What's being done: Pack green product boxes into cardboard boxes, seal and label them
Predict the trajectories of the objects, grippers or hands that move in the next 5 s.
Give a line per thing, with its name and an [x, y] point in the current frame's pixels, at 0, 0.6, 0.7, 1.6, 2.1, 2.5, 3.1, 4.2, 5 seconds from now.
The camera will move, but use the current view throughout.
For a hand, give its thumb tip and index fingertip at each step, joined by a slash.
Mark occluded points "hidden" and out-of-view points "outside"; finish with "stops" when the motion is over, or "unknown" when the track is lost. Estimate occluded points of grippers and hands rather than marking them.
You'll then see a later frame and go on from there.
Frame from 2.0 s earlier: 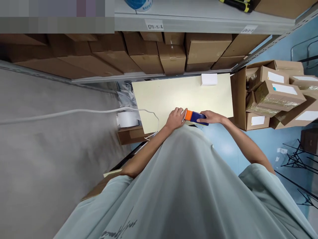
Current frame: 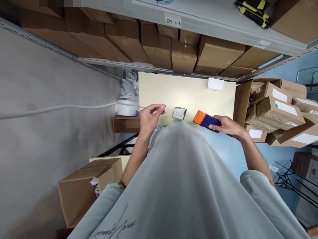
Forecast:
orange and blue tape dispenser: [207, 121] [207, 126] [206, 122] [186, 92] [203, 100] [202, 104] [205, 99] outside outside
left hand: [165, 106]/[164, 107] [157, 105]/[155, 107] [167, 111]/[166, 114] [186, 119]/[190, 118] [173, 104]/[177, 99] [170, 98]/[171, 96] [185, 102]/[187, 102] [195, 5]/[197, 10] [180, 11]/outside
right hand: [208, 127]/[213, 127] [208, 131]/[214, 131] [208, 127]/[214, 127] [185, 97]/[192, 99] [200, 105]/[206, 104] [201, 109]/[206, 106] [204, 102]/[208, 103] [215, 11]/[223, 4] outside

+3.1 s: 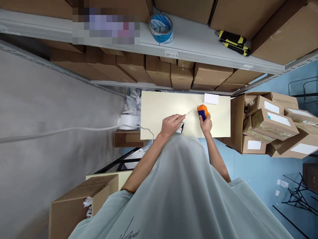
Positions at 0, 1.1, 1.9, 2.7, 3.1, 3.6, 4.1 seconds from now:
orange and blue tape dispenser: [202, 112] [202, 38] [207, 38] [203, 37] [207, 40] stops
green product box: [180, 127] [180, 127] [180, 127] [180, 127] [180, 127] [179, 127] [172, 122]
left hand: [183, 117]/[185, 117] [187, 44]/[189, 47] [175, 49]/[169, 40] [165, 102]/[163, 94] [165, 112]/[165, 106] [186, 133]/[182, 120] [159, 119]/[160, 115]
right hand: [201, 116]/[205, 116] [203, 46]/[210, 41] [194, 31]/[193, 33] [197, 7]/[201, 2] [190, 47]/[190, 50] [183, 131]/[182, 121] [180, 127]/[184, 115]

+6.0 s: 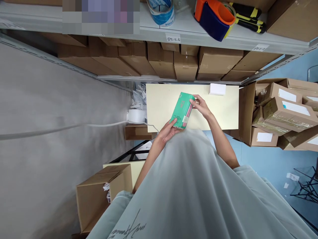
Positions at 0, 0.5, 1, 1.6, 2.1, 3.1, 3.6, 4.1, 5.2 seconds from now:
green product box: [182, 110] [186, 111] [184, 112] [162, 105] [155, 100] stops
left hand: [177, 118]/[180, 118] [181, 123]/[182, 118] [173, 121]/[181, 121] [157, 113]/[159, 112] [146, 115]/[145, 114] outside outside outside outside
right hand: [190, 100]/[191, 98] [189, 101]/[192, 99] [189, 103]/[188, 97] [158, 96]/[164, 91] [145, 103]/[149, 98] [145, 215]/[146, 200] outside outside outside

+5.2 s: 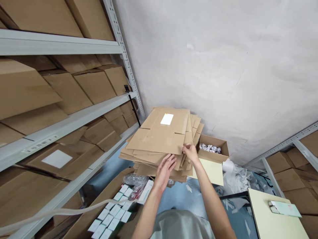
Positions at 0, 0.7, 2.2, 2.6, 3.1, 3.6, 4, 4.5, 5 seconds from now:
brown cardboard box with white label: [161, 131] [184, 146] outside outside outside outside outside outside outside
left hand: [169, 159]/[170, 155] [179, 158]/[178, 155] outside outside outside outside outside outside outside
right hand: [180, 145]/[182, 148] [206, 176]/[207, 185] outside outside outside outside outside outside outside

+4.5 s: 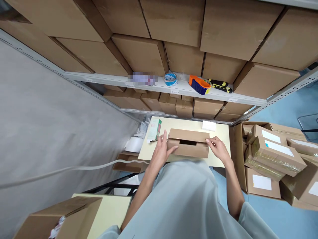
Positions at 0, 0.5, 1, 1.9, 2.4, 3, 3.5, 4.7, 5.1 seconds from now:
brown cardboard box with white label: [188, 143] [189, 140] [189, 145] [186, 143] [187, 140] [188, 135] [187, 146] [182, 140] [181, 139]
left hand: [176, 146]/[167, 131] [176, 137]/[174, 134] [176, 143]/[173, 139] [175, 139]/[172, 136] [173, 137]/[171, 135] [176, 130]/[174, 128] [174, 141]/[173, 140] [172, 138]/[172, 136] [172, 138]/[172, 137]
right hand: [207, 140]/[205, 141] [202, 137]/[205, 138] [202, 144]/[205, 144] [202, 144]/[204, 143] [203, 138]/[204, 137] [203, 133]/[205, 131] [203, 142]/[203, 141] [197, 139]/[198, 136] [197, 139]/[200, 136]

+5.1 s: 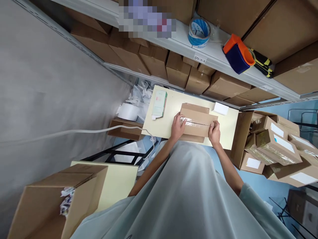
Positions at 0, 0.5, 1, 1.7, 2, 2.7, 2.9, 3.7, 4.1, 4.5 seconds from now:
orange and blue tape dispenser: [239, 54] [239, 54] [235, 53] [245, 122] [244, 145] [234, 154] [233, 155] [228, 142] [217, 127] [208, 124]
left hand: [185, 119]/[184, 118] [186, 119]/[185, 117] [224, 89]/[221, 87] [210, 111]/[203, 101] [219, 118]/[223, 124] [213, 121]/[211, 121] [211, 120]/[204, 123] [180, 119]/[175, 118] [169, 116]/[167, 117] [172, 116]/[172, 117]
right hand: [212, 124]/[213, 121] [213, 120]/[215, 117] [230, 53]/[239, 55] [240, 133]/[246, 129] [242, 156]/[247, 152] [232, 166]/[236, 161] [231, 167]/[235, 162] [229, 152]/[233, 147] [217, 135]/[224, 133] [208, 129]/[214, 128]

